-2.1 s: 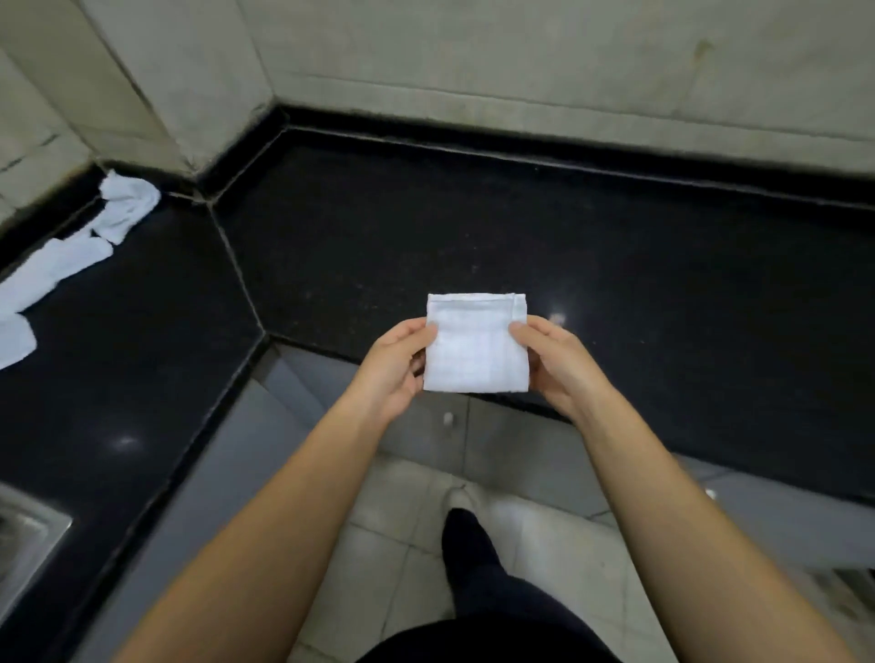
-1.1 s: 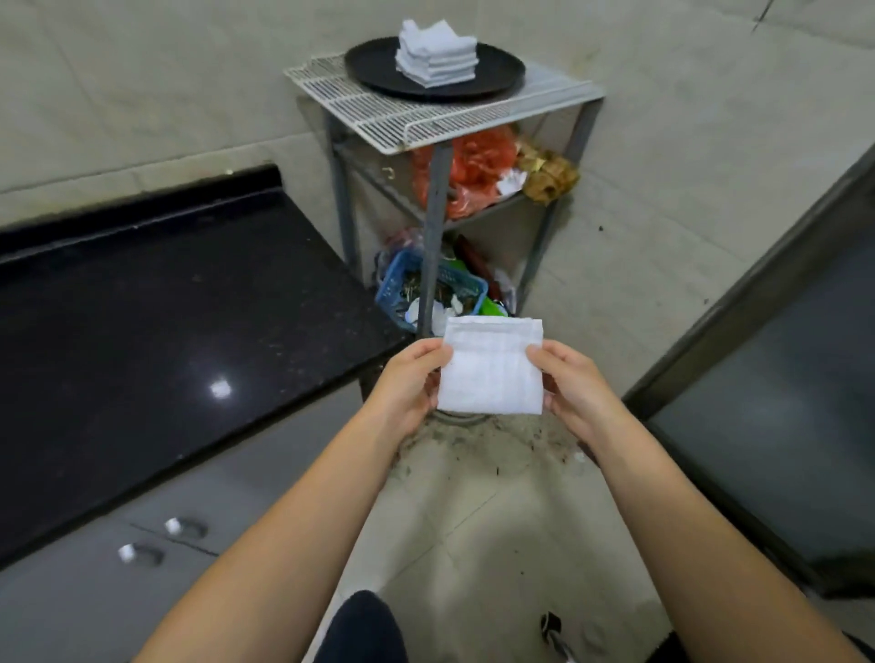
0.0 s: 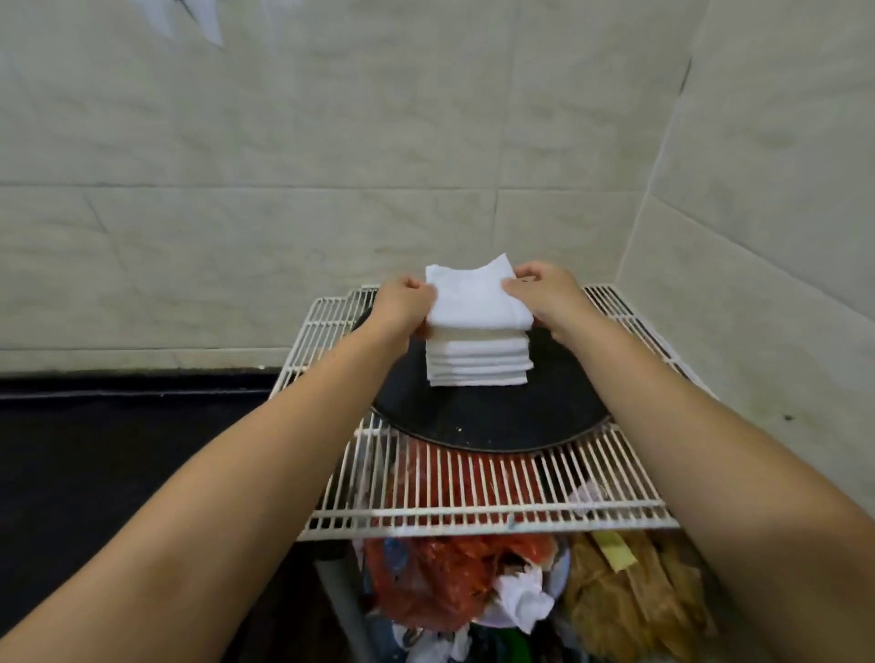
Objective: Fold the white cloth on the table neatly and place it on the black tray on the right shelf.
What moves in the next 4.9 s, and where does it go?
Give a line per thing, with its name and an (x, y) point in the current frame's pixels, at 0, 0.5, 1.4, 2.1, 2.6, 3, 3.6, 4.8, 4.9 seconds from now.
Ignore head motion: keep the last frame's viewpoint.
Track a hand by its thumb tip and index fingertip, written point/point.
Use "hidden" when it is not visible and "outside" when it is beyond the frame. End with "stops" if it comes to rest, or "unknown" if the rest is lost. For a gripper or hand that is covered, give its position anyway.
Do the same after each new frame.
left hand: (429, 292)/(427, 297) (402, 295)/(399, 313) unknown
right hand: (501, 280)/(499, 277) (503, 270)/(517, 256) outside outside outside outside outside outside outside

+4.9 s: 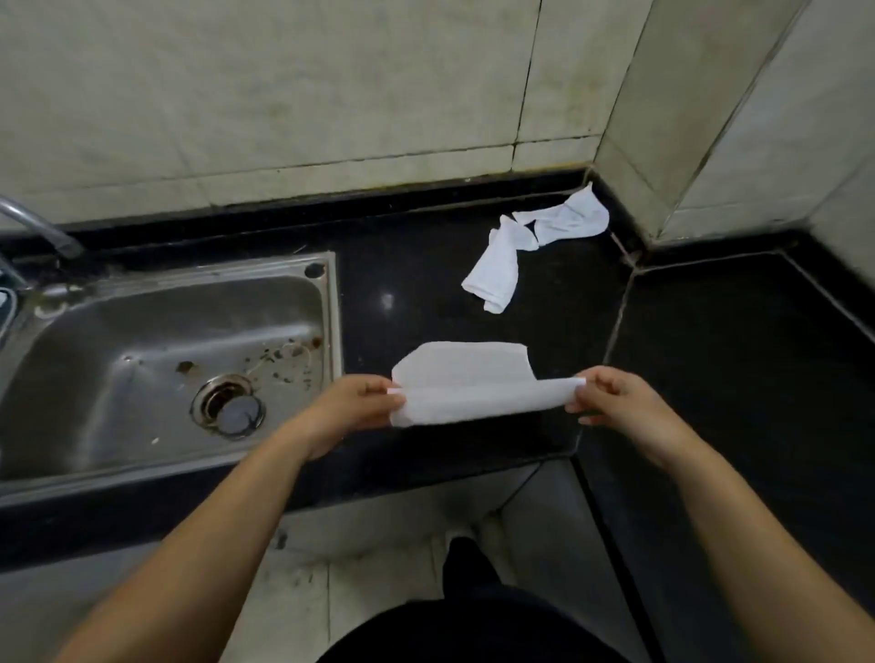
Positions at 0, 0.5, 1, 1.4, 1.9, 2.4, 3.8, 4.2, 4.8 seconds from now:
white cloth: (472, 385) (464, 410) (474, 417) (460, 414) (455, 270) (449, 402) (461, 383) (464, 385) (451, 384)
left hand: (401, 399)/(408, 401) (383, 389)/(385, 395) (490, 363)/(517, 344) (499, 368)/(505, 371) (436, 230)/(438, 230) (424, 452)/(425, 448) (460, 386)/(456, 352) (462, 389)/(455, 350) (422, 365)/(398, 359)
right hand: (577, 386)/(565, 388) (537, 372)/(526, 373) (526, 400)/(543, 398) (535, 401)/(542, 403) (505, 239)/(502, 236) (488, 464)/(478, 459) (475, 416)/(478, 382) (497, 406)/(493, 402) (470, 367)/(493, 365)

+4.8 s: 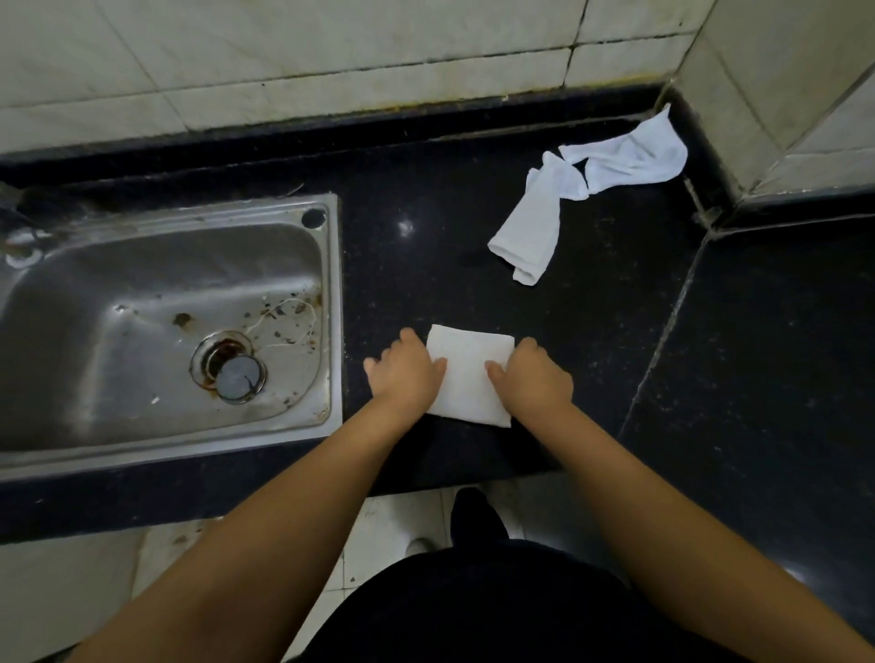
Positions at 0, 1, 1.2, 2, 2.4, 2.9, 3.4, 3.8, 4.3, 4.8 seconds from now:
white cloth: (468, 375) outside outside hidden hidden hidden hidden hidden hidden hidden
left hand: (435, 352)/(408, 341) (586, 657)/outside outside unknown
right hand: (492, 359)/(520, 354) outside outside unknown

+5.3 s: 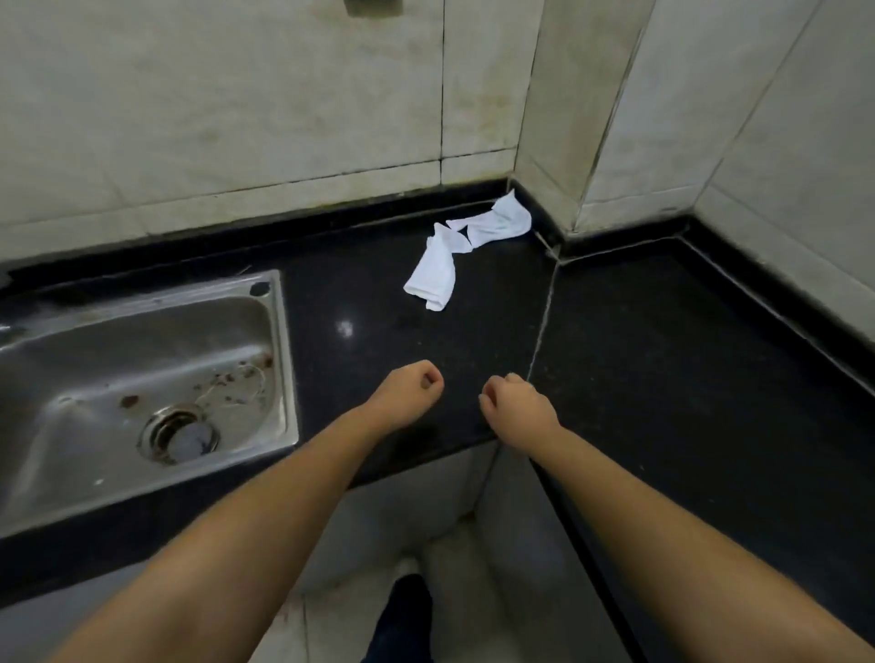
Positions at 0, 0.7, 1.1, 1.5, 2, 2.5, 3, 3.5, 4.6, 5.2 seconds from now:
white cloth: (436, 268) (437, 262) (445, 263) (427, 264) (435, 283) (445, 347) (438, 349) (436, 354) (439, 345) (438, 345)
left hand: (438, 383)/(442, 386) (428, 297)/(434, 291) (409, 261)/(400, 237) (373, 224)/(381, 214) (384, 317)/(388, 308) (386, 340)/(380, 350) (385, 334)/(367, 330) (391, 355)/(380, 352) (412, 349)/(412, 351) (408, 320)/(391, 324)
right hand: (480, 394)/(486, 393) (453, 302)/(454, 295) (499, 258)/(490, 256) (486, 211)/(481, 207) (501, 293)/(500, 297) (501, 331)/(504, 335) (473, 315)/(476, 302) (397, 325)/(399, 322) (464, 345)/(462, 345) (462, 320)/(478, 318)

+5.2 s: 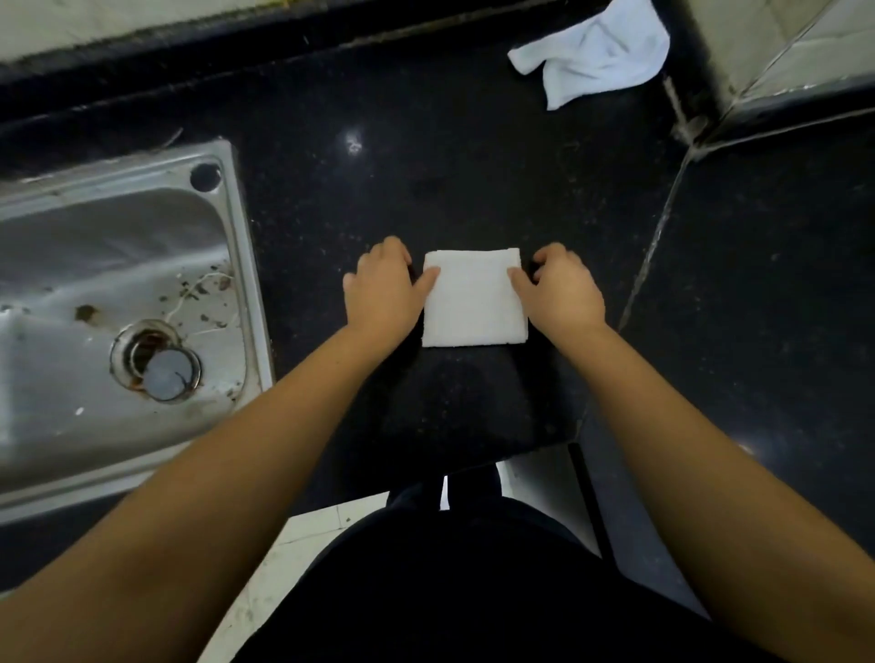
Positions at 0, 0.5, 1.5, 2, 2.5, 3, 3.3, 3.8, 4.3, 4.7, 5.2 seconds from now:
white cloth: (473, 298) (482, 298) outside outside hidden hidden hidden hidden hidden hidden hidden
left hand: (431, 262)/(406, 261) (447, 290)/(440, 280) outside outside unknown
right hand: (515, 264)/(539, 254) (513, 297)/(522, 288) outside outside unknown

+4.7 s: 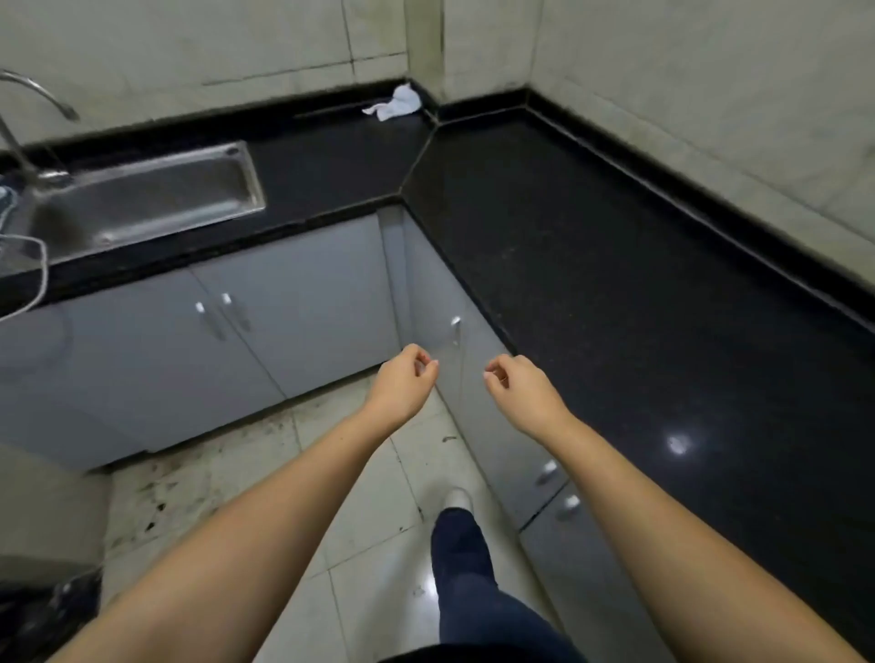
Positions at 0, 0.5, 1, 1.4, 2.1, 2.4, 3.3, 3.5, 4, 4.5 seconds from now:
white cloth: (396, 104) (396, 104) (396, 104) (396, 104) (392, 99) (368, 105) (327, 71) (331, 109) (339, 162) (338, 167)
left hand: (433, 360)/(428, 368) (364, 228)/(365, 235) (337, 146)/(340, 153) (362, 119)/(365, 120) (382, 122)/(381, 125) (363, 134)/(361, 136) (281, 64)/(284, 59) (293, 128)/(295, 120) (299, 166)/(299, 171) (299, 162)/(289, 162)
right hand: (488, 373)/(488, 375) (413, 228)/(413, 235) (378, 160)/(380, 166) (389, 126)/(389, 132) (381, 120)/(388, 127) (373, 107)/(373, 109) (377, 46)/(369, 42) (383, 112)/(371, 105) (384, 153)/(383, 159) (366, 149)/(368, 145)

